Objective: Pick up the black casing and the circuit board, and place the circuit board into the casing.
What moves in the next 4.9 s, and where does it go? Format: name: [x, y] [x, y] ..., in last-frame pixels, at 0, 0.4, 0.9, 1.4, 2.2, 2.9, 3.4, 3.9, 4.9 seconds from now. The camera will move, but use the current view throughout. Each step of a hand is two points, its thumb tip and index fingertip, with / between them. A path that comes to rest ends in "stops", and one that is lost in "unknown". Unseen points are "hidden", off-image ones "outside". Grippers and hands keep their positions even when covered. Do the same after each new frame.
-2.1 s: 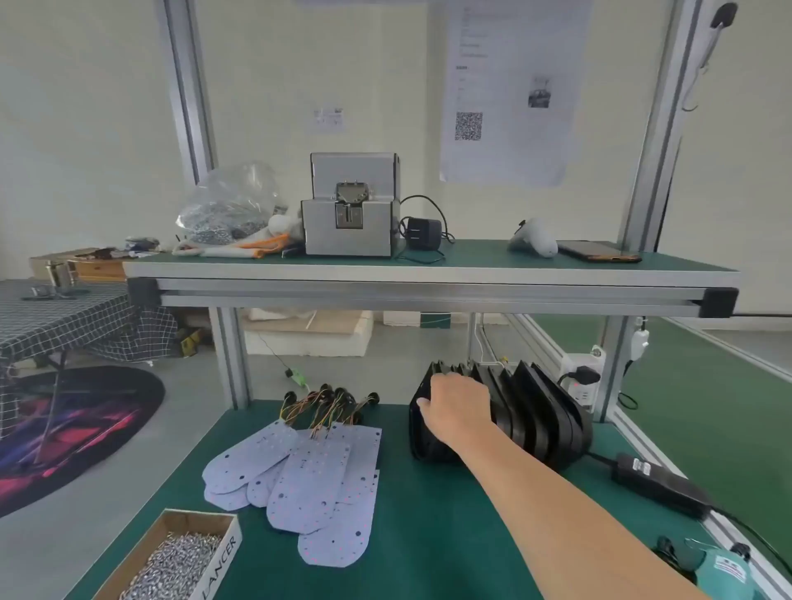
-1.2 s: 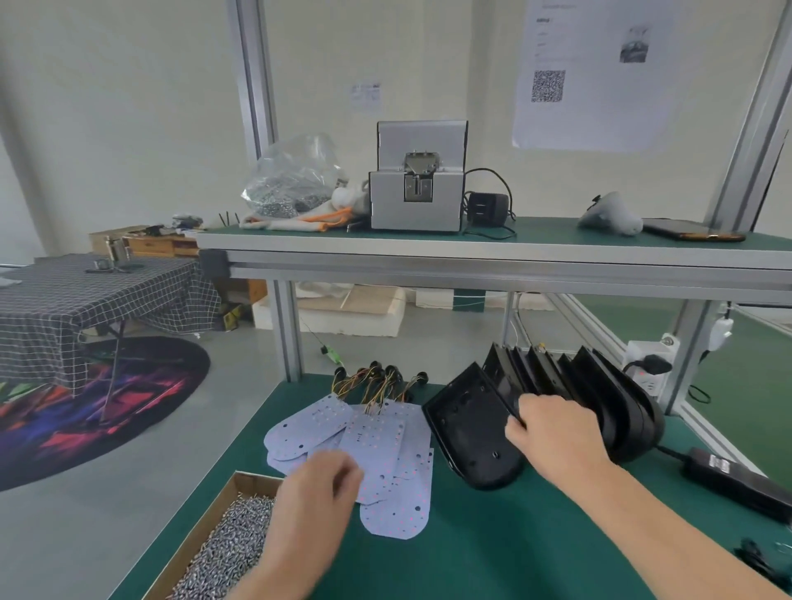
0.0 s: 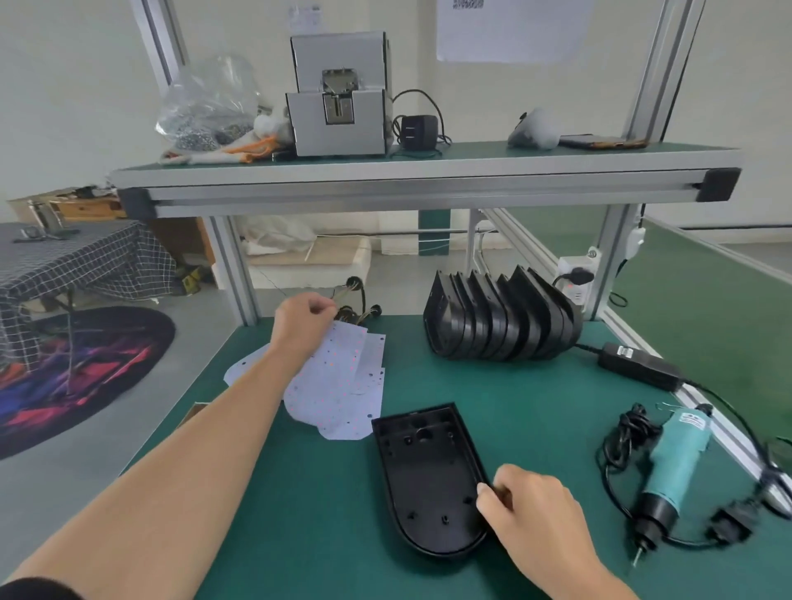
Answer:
black plastic casing: [431, 480] [447, 521] [462, 570] [462, 570] [462, 570] [460, 535] [471, 497] [439, 501] [424, 461]
white LED circuit board with cable: [324, 375] [324, 395] [334, 517] [311, 424] [293, 494] [315, 558] [353, 524] [365, 526] [348, 498]
left hand: [330, 307]/[337, 307] [338, 308]/[357, 280] [403, 404]/[456, 394] [381, 405]/[400, 391] [394, 331]/[427, 332] [392, 481]/[390, 484] [406, 408]/[420, 417] [395, 406]/[425, 397] [365, 368]/[398, 360]
right hand: [478, 477]/[508, 506] [498, 511]/[536, 538] [447, 425]/[429, 395] [470, 392]/[444, 392] [427, 403]/[414, 407] [430, 437]/[439, 449] [452, 433]/[418, 376] [452, 452]/[442, 449] [518, 343]/[498, 328]

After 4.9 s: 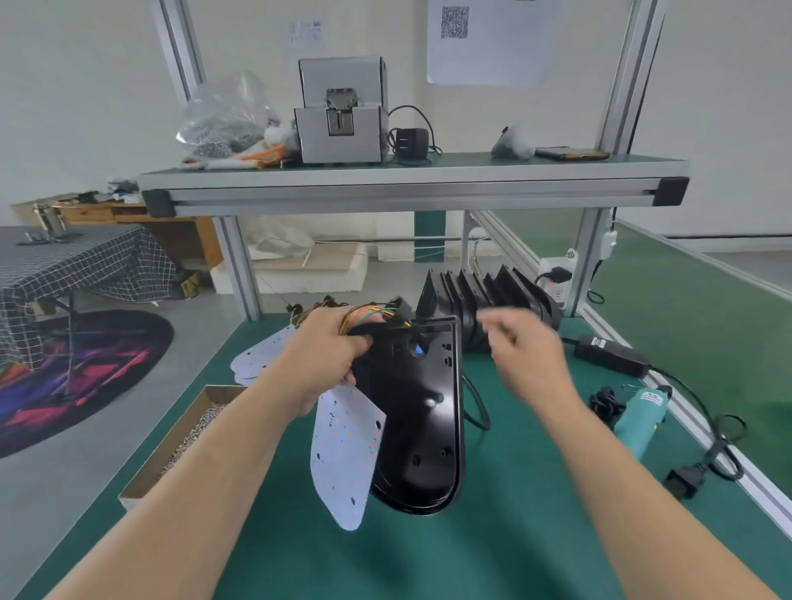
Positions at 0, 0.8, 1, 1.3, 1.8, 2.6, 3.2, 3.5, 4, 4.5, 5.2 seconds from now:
black plastic casing: [411, 414] [425, 410] [432, 406] [423, 394] [425, 396] [426, 404] [433, 392] [433, 382] [402, 357] [419, 401] [422, 411]
white LED circuit board with cable: [346, 454] [355, 456] [356, 451] [355, 442] [381, 451] [374, 476] [377, 490] [375, 487] [383, 459] [415, 428] [418, 411]
left hand: [362, 342]/[390, 333] [370, 344]/[413, 325] [372, 340]/[410, 318] [372, 340]/[416, 319] [418, 386]/[415, 338] [404, 411]/[405, 401] [417, 382]/[399, 391] [419, 382]/[412, 383] [401, 355]/[394, 356] [379, 349]/[358, 306] [402, 354]/[398, 344]
right hand: [494, 324]/[478, 312] [434, 346]/[424, 339] [447, 331]/[449, 333] [435, 341]/[427, 318] [441, 364]/[428, 347] [439, 373]/[429, 366] [451, 285]/[418, 353] [459, 293]/[471, 341] [423, 336]/[438, 343] [431, 362]/[433, 368] [462, 363]/[443, 323]

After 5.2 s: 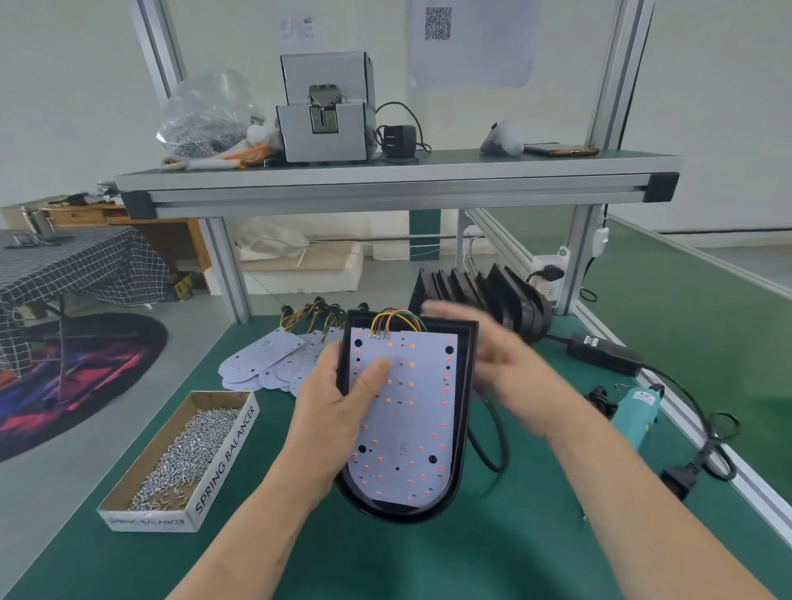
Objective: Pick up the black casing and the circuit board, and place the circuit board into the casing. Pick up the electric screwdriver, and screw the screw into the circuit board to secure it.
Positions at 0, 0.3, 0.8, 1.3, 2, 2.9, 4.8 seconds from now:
black plastic casing: [405, 417] [417, 424] [403, 414] [392, 411] [359, 435] [362, 478] hidden
white LED circuit board with cable: [402, 417] [417, 426] [399, 415] [389, 413] hidden hidden hidden
left hand: [384, 358]/[382, 348] [399, 369]/[389, 349] [383, 366]/[366, 324] [378, 350]/[370, 333] [333, 399]/[329, 379] [379, 388]/[373, 409] unknown
right hand: [449, 366]/[429, 325] [426, 389]/[428, 389] [440, 346]/[432, 337] [424, 349]/[420, 343] [433, 385]/[439, 399] [400, 363]/[416, 381] [396, 368]/[399, 381]

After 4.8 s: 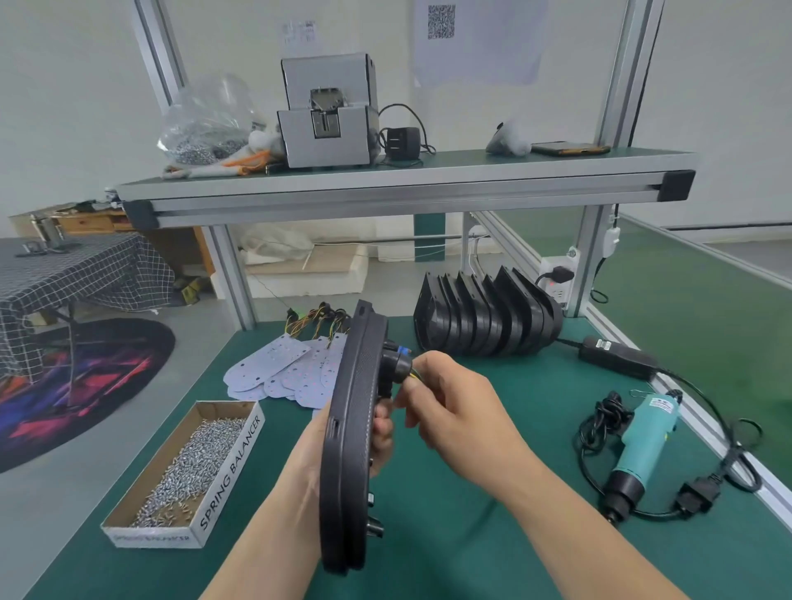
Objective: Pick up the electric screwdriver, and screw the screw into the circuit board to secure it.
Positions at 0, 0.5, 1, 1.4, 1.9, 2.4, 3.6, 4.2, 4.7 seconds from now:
black plastic casing: hidden hidden [407, 445] [433, 440] [422, 472] [415, 489] [406, 513] stops
white LED circuit board with cable: hidden hidden [398, 457] [434, 444] [420, 476] [410, 494] [408, 518] stops
teal electric screwdriver: [641, 452] [641, 452] [641, 452] [641, 452] [641, 452] [641, 452] [645, 457] [662, 424] [658, 411]
right hand: [403, 380]/[407, 395] [411, 391]/[405, 380] [422, 397]/[415, 370] [438, 373]/[422, 365] [434, 405]/[426, 393] [446, 438]/[443, 425] [616, 420]/[667, 406] [637, 392]/[649, 396] [674, 346]/[629, 365]

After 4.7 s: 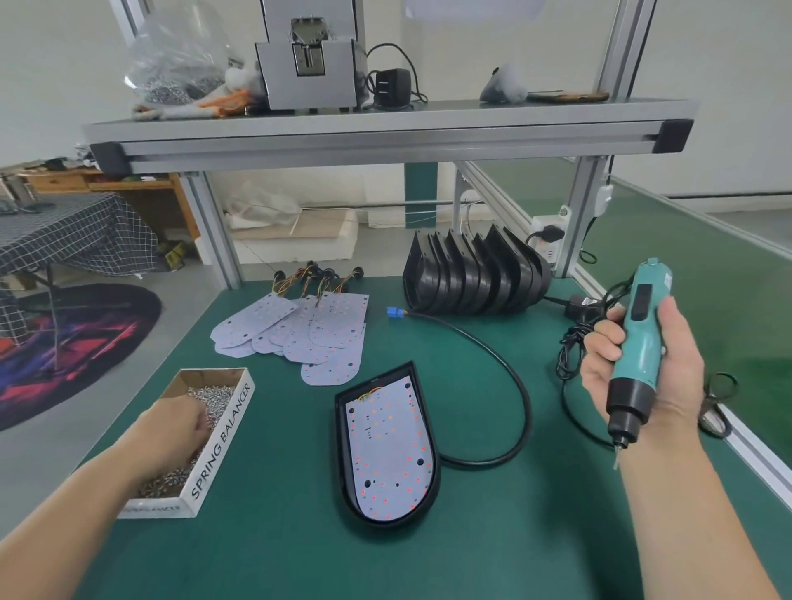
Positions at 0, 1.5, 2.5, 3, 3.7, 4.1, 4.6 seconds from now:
black plastic casing: [387, 447] [387, 447] [387, 447] [387, 447] [394, 443] [417, 438] [417, 438]
white LED circuit board with cable: [389, 449] [389, 449] [389, 449] [389, 449] [397, 444] [415, 439] [415, 439]
teal electric screwdriver: [640, 346] [573, 321] [509, 269] [530, 295] [506, 278] [491, 289] [477, 297]
small silver screw: hidden hidden [404, 373] [411, 366] [421, 382] [443, 392] [440, 392]
left hand: [189, 425]/[194, 437] [306, 386]/[308, 385] [399, 375]/[406, 374] [406, 365]/[406, 372] [392, 420]/[350, 435] [401, 420]/[401, 416] [404, 418]/[400, 416]
right hand: [659, 293]/[614, 313] [567, 276]/[556, 273] [475, 244]/[488, 264] [504, 262]/[514, 274] [468, 260]/[483, 277] [456, 279]/[470, 303] [443, 289]/[457, 308]

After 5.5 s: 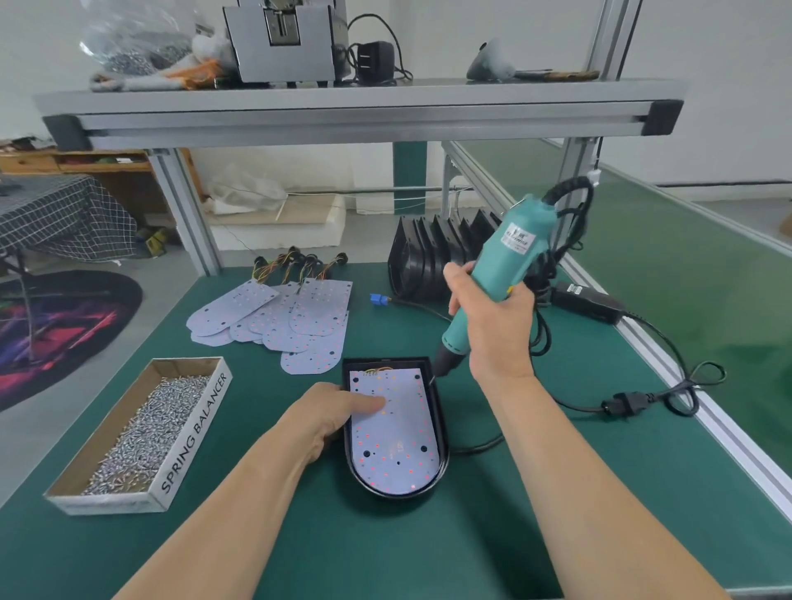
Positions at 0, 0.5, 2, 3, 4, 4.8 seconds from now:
teal electric screwdriver: [495, 280] [514, 293] [507, 315] [465, 336] [479, 330] [512, 294]
small silver screw: hidden hidden [368, 407] [406, 459] hidden hidden
left hand: [385, 405]/[377, 407] [311, 424]/[322, 402] [367, 388]/[375, 394] [390, 419]/[376, 407] [388, 414]/[367, 414] [362, 414]/[374, 395]
right hand: [447, 267]/[462, 280] [475, 260]/[489, 285] [467, 276]/[467, 300] [421, 323]/[436, 351] [425, 314]/[434, 338] [474, 261]/[489, 285]

